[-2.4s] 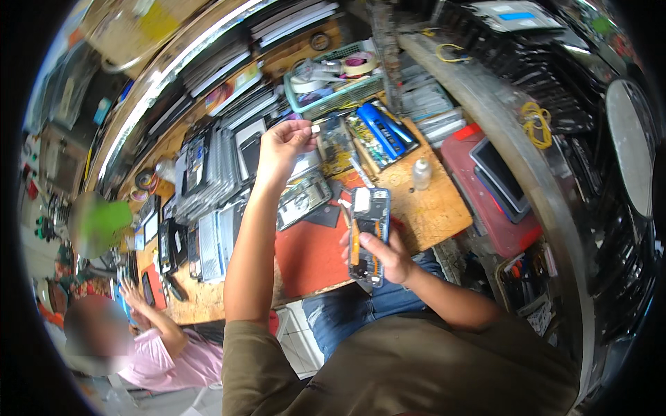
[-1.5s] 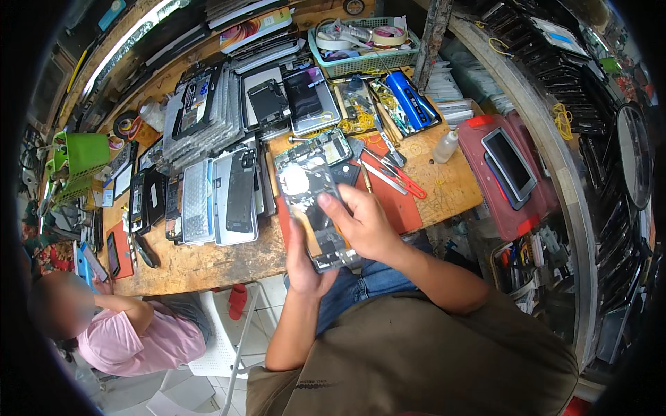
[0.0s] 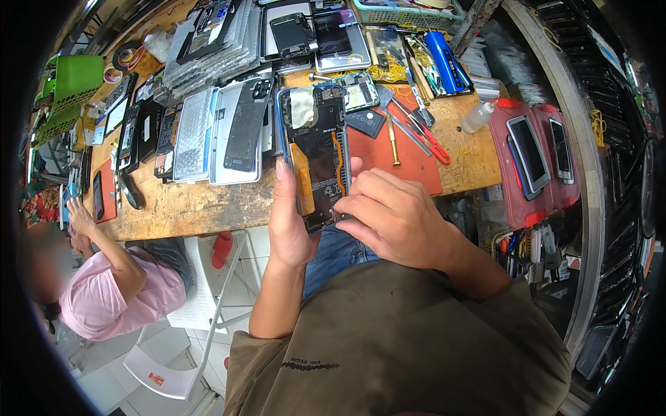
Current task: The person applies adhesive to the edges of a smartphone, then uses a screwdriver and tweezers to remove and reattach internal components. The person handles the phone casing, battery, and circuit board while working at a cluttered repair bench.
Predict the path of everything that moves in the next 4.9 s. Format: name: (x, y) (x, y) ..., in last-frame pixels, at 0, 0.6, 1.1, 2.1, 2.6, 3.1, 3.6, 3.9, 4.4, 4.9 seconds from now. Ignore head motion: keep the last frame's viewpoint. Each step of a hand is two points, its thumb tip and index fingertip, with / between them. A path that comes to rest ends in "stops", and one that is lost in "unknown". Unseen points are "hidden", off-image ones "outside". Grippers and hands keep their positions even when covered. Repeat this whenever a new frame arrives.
blue smartphone body: (316, 158) (322, 159) (315, 159) (315, 165) (320, 165) (340, 198) (310, 186) (297, 170) (299, 172) (308, 180)
left hand: (268, 162)/(336, 147) (272, 157)/(330, 144) (274, 160)/(328, 145) (268, 162)/(328, 143) (267, 169)/(333, 147) (353, 244)/(322, 161) (253, 198)/(318, 160) (239, 180)/(304, 143) (272, 188)/(296, 149) (298, 201)/(306, 152)
right hand: (348, 229)/(343, 208) (346, 229)/(344, 210) (343, 228)/(342, 211) (371, 187)/(378, 181) (374, 234)/(373, 225) (372, 235)/(373, 232) (364, 236)/(362, 236) (351, 226)/(352, 230) (430, 146)/(433, 147) (415, 147)/(417, 143)

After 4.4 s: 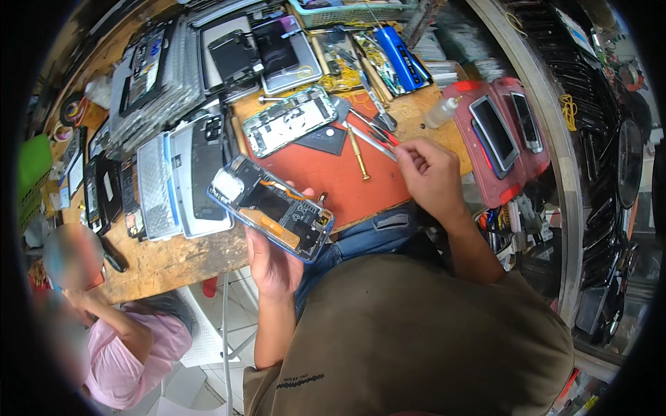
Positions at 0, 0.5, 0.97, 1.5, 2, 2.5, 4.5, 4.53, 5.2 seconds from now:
blue smartphone body: (271, 208) (282, 216) (289, 199) (287, 212) (289, 211) (291, 210) (295, 211) (294, 208) (297, 205)
metal tweezers: (370, 141) (370, 141) (361, 136) (385, 200) (377, 247) (371, 261) (387, 221) (384, 218) (384, 245)
left hand: (249, 233)/(261, 183) (278, 242)/(273, 184) (299, 214)/(284, 178) (293, 230)/(260, 206) (303, 250)/(257, 224) (304, 248)/(258, 222) (306, 247)/(278, 226) (306, 247)/(278, 225) (321, 244)/(314, 228)
right hand: (397, 151)/(399, 151) (380, 153)/(382, 149) (381, 145)/(385, 141) (369, 213)/(371, 203) (354, 239)/(362, 232) (353, 247)/(358, 244) (369, 223)/(374, 218) (368, 223)/(373, 218) (361, 236)/(368, 232)

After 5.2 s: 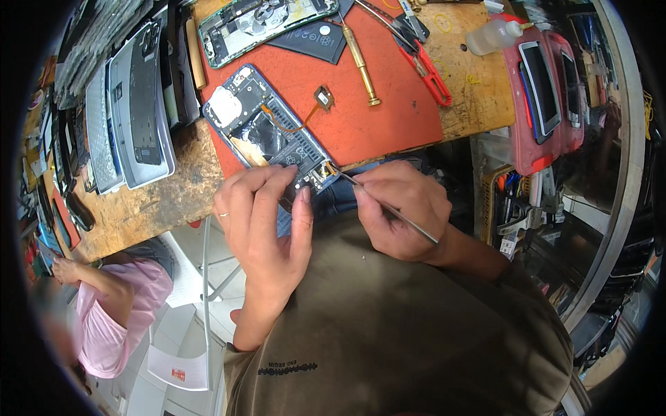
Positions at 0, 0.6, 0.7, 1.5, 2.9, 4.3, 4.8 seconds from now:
blue smartphone body: (268, 135) (265, 128) (264, 128) (274, 127) (296, 120) (256, 127) (252, 195)
copper-backed display panel: hidden hidden hidden hidden (293, 130) (254, 116) (248, 156)
metal tweezers: (389, 208) (432, 163) (450, 131) (420, 60) stops
left hand: (301, 192)/(290, 170) (312, 176)/(304, 164) (311, 174)/(303, 162) (265, 186)/(264, 148) (203, 93)/(172, 85) (243, 162)/(161, 88) (276, 246)/(135, 160)
right hand: (357, 187)/(369, 186) (393, 149)/(401, 140) (420, 121)/(421, 113) (299, 198)/(312, 125) (386, 143)/(293, 144) (302, 183)/(281, 89) (321, 132)/(314, 122)

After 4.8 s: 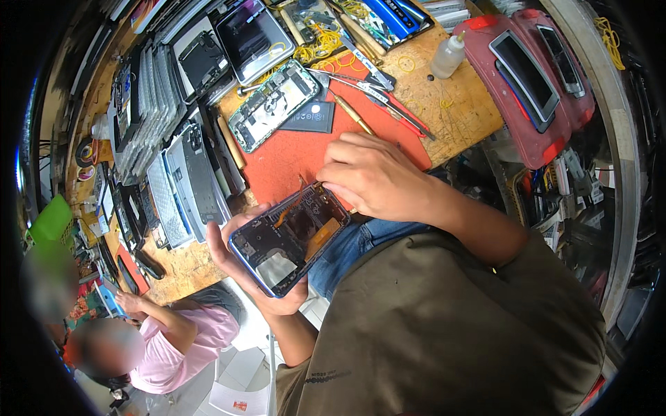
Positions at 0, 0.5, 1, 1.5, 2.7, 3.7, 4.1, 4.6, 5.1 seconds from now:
blue smartphone body: (289, 238) (289, 243) (312, 233) (339, 217) (343, 218) (293, 247) (291, 248) (297, 250) (339, 219)
copper-backed display panel: (279, 211) (281, 236) (284, 258) (311, 237) (314, 238) hidden hidden hidden (313, 240)
left hand: (307, 270)/(203, 221) (328, 249)/(220, 214) (347, 250)/(248, 190) (360, 234)/(298, 179) (359, 243)/(307, 189) (335, 263)/(234, 211) (334, 251)/(232, 209) (348, 246)/(233, 196) (361, 230)/(243, 180)
right hand: (336, 184)/(328, 178) (329, 196)/(327, 186) (333, 188)/(332, 179) (341, 182)/(336, 174) (341, 182)/(334, 176) (332, 191)/(327, 183) (334, 200)/(324, 188) (338, 188)/(327, 181) (375, 254)/(286, 143)

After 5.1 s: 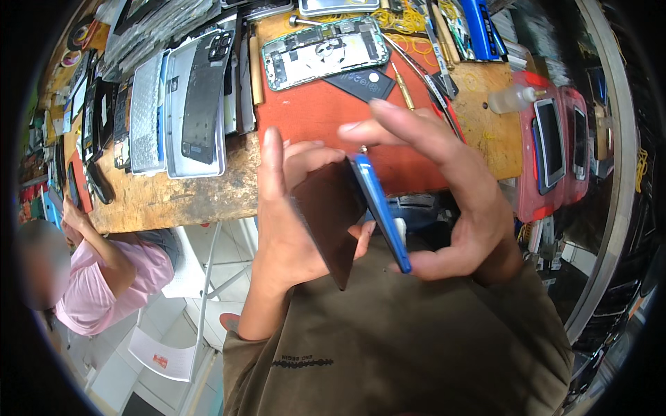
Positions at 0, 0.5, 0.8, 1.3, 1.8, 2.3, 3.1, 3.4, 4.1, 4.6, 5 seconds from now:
blue smartphone body: (379, 211) (378, 205) (384, 199) (381, 200) (381, 200) (382, 205) (375, 214) (368, 216) (383, 206) (385, 202) (386, 200)
copper-backed display panel: (327, 220) (326, 216) (328, 212) (323, 213) (322, 216) (320, 219) (306, 218) (297, 221) (309, 221) (305, 221) (302, 222)
left hand: (371, 222)/(274, 120) (369, 221)/(269, 122) (371, 219)/(268, 122) (365, 217)/(274, 120) (367, 220)/(278, 124) (367, 223)/(282, 126) (357, 223)/(318, 150) (357, 224)/(333, 168) (357, 226)/(267, 134) (354, 225)/(262, 136) (352, 226)/(258, 138)
right hand: (403, 259)/(378, 104) (403, 244)/(374, 104) (407, 241)/(383, 105) (407, 240)/(379, 114) (409, 241)/(380, 116) (407, 245)/(379, 121) (401, 249)/(367, 126) (397, 251)/(362, 130) (406, 243)/(382, 123) stops

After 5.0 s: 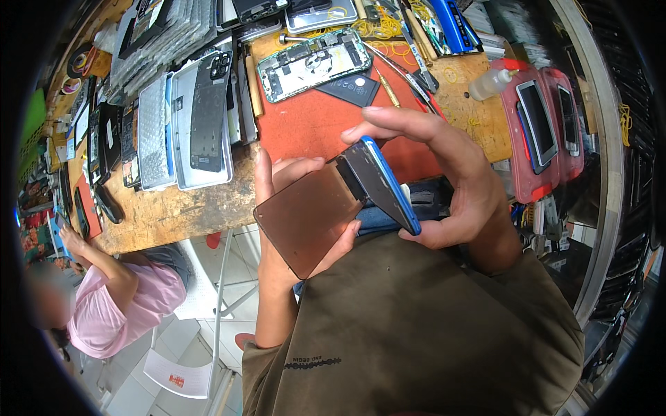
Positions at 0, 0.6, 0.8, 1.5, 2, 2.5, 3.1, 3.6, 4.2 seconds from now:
blue smartphone body: (381, 184) (388, 179) (392, 174) (405, 163) (412, 157) (415, 158) (415, 197) (422, 202) (416, 195)
copper-backed display panel: (307, 218) (302, 218) (298, 214) (296, 211) (293, 211) (293, 208) (255, 187) (250, 189) (246, 193)
left hand: (355, 221)/(261, 142) (351, 224)/(317, 168) (349, 224)/(319, 174) (344, 223)/(302, 165) (340, 225)/(299, 168) (336, 223)/(236, 154) (278, 211)/(268, 169) (268, 214)/(269, 166) (263, 218)/(264, 167)
right hand: (408, 222)/(369, 111) (413, 221)/(381, 106) (418, 219)/(383, 104) (420, 211)/(397, 100) (427, 215)/(407, 95) (414, 211)/(395, 114) (388, 246)/(417, 126) (397, 257)/(435, 120) (410, 256)/(448, 110)

